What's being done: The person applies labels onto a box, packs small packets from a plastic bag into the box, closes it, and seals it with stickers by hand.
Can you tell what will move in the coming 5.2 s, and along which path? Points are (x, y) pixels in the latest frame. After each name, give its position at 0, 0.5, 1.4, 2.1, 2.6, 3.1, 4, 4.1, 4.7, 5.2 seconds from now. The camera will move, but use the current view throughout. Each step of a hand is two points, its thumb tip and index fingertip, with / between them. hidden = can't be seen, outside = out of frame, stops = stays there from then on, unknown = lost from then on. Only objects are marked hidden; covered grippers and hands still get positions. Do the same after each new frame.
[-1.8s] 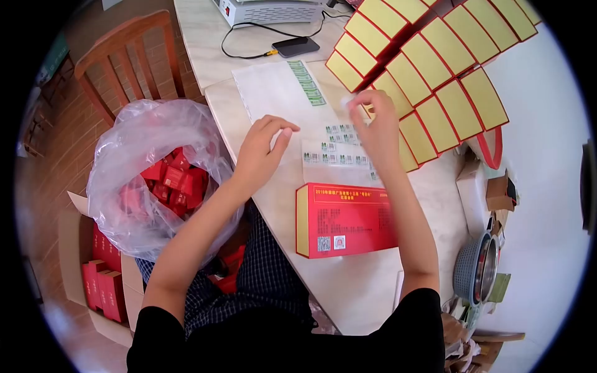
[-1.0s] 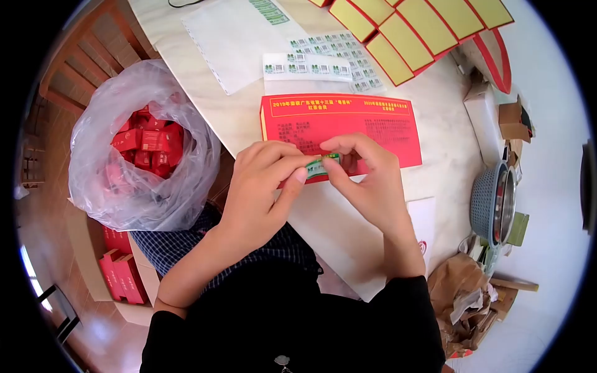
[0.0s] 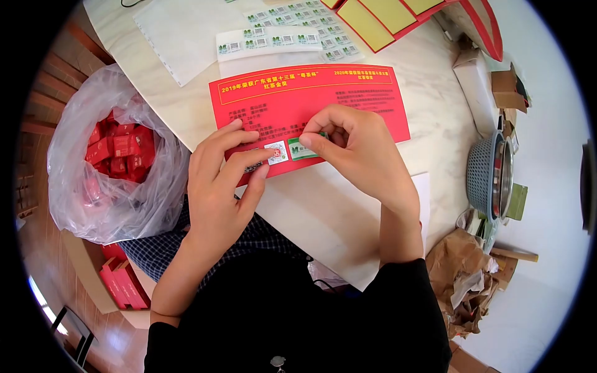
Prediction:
green label sticker: (303, 148) (303, 147) (312, 144) (321, 167) (539, 163) hidden hidden hidden hidden hidden
red and gold gift box: (308, 112) (308, 112) (309, 113) (315, 135) (530, 56) hidden hidden hidden hidden hidden
red and gold gift box: hidden hidden hidden hidden hidden hidden hidden hidden (124, 302) (128, 291)
left hand: (257, 168)/(265, 155) (275, 195)/(295, 156) (339, 212)/(364, 168) (250, 170)/(207, 113) (314, 322)/(201, 70) (253, 195)/(254, 159) (238, 209)/(237, 180) (203, 230)/(200, 206) (140, 296)/(132, 298) (132, 279)/(119, 276)
right hand: (306, 137)/(311, 135) (307, 143)/(313, 138) (373, 75)/(370, 80) (412, 138)/(409, 124) (528, 172)/(524, 114) unknown

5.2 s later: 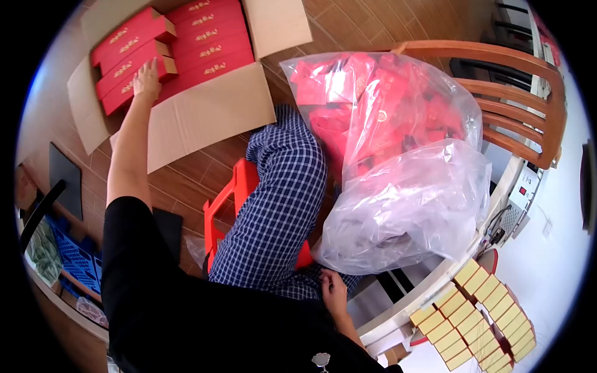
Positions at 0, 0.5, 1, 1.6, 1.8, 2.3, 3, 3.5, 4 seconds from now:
red and gold gift box: (135, 87) (142, 91) (124, 93) outside (393, 359) (398, 335) (405, 334) (407, 320) (408, 317)
left hand: (154, 85)/(154, 57) (159, 80)/(158, 62) (91, 138)/(57, 111) (359, 372)/outside (383, 338)/(402, 356) (412, 312)/(422, 316) (425, 322)/(428, 313) (438, 303)/(425, 293) (429, 348)/(431, 343)
right hand: (325, 277)/(324, 272) (332, 277)/(334, 276) (337, 291)/(336, 285) (426, 349)/(428, 336) (392, 356)/(394, 349) (381, 342)/(383, 337) (400, 363)/(409, 354) (394, 331)/(401, 327) (390, 344)/(394, 342)

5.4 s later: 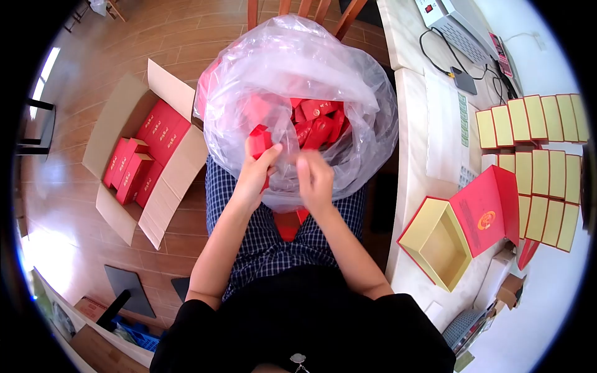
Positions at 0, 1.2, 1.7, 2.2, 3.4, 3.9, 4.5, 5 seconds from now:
bunch of red packets: (260, 145) (294, 176) (285, 178) (275, 174) (274, 183) (270, 168) (271, 174) (259, 179)
left hand: (278, 147)/(270, 140) (295, 161)/(300, 161) (298, 169)/(287, 161) (285, 164)/(281, 158) (276, 171)/(281, 170) (279, 165)/(265, 148) (288, 182)/(257, 142) (262, 170)/(263, 164)
right hand: (299, 160)/(293, 159) (320, 149)/(315, 149) (322, 126)/(336, 116) (306, 147)/(315, 136) (317, 147)/(328, 145) (298, 195)/(293, 180) (287, 151)/(286, 151) (317, 155)/(321, 138)

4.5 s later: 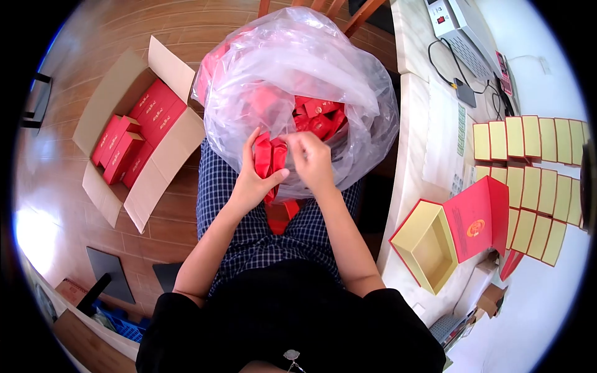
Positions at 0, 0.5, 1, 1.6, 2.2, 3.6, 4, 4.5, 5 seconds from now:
bunch of red packets: (270, 163) (256, 167) (328, 167) (437, 241) (432, 240) (425, 242) stops
left hand: (287, 172)/(259, 129) (261, 157)/(262, 152) (348, 169)/(323, 134) (450, 268)/(467, 202) (458, 234)/(451, 213) (358, 169)/(361, 154) (234, 158)/(200, 143) (252, 162)/(208, 136) (245, 157)/(206, 139)
right hand: (290, 141)/(288, 141) (314, 149)/(320, 132) (344, 208)/(367, 176) (466, 269)/(475, 238) (462, 239)/(458, 224) (436, 272)/(429, 271) (291, 108)/(296, 101) (258, 116)/(265, 115) (334, 123)/(336, 117)

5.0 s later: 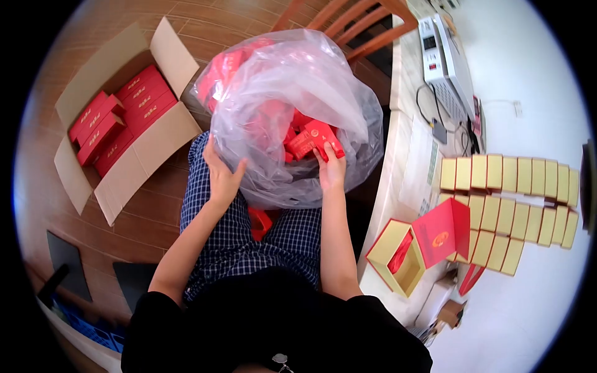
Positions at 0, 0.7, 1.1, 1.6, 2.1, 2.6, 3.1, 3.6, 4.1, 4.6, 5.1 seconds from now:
bunch of red packets: (317, 140) (292, 194) (288, 187) (262, 179) (255, 168) (284, 176) (285, 171) (279, 169) (270, 167) (265, 166) (260, 166)
left hand: (245, 161)/(212, 136) (300, 211)/(296, 166) (284, 199)/(283, 160) (277, 193)/(265, 176) (272, 179)/(256, 151) (293, 176)/(290, 166) (285, 168)/(281, 151) (285, 157)/(279, 136) (259, 150)/(275, 153) (262, 142)/(272, 155) (256, 139)/(254, 147)
right hand: (328, 143)/(330, 138) (300, 199)/(293, 182) (299, 182)/(302, 175) (280, 159)/(308, 142) (310, 159)/(316, 150) (336, 165)/(323, 168) (287, 189)/(300, 183) (282, 192)/(298, 186) (281, 195)/(294, 171) (273, 202)/(282, 174) (279, 200)/(288, 197)

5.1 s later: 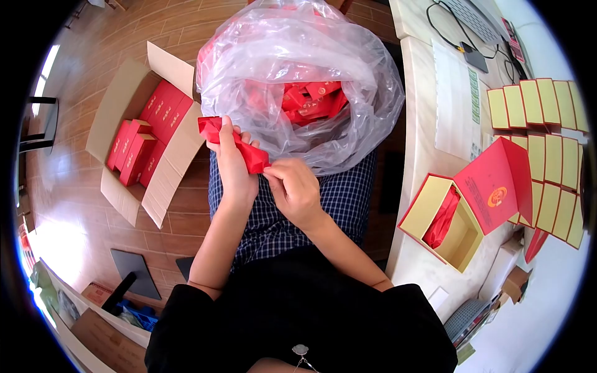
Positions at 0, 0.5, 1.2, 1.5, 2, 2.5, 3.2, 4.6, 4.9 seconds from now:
bunch of red packets: (235, 145) (239, 143) (257, 140) (275, 155) (246, 161) (242, 153) (290, 154) (457, 239) (449, 235)
left hand: (223, 119)/(232, 126) (214, 124)/(247, 123) (276, 136)/(253, 112) (295, 157)/(273, 125) (260, 154)/(249, 144) (250, 140)/(248, 134) (310, 144)/(286, 120) (474, 225)/(478, 207) (460, 215)/(479, 195)
right hand: (267, 175)/(271, 170) (292, 136)/(292, 129) (306, 128)/(318, 105) (309, 117)/(300, 114) (294, 127)/(298, 113) (340, 119)/(341, 112) (334, 150)/(326, 139) (472, 229)/(479, 213) (465, 223)/(468, 222)

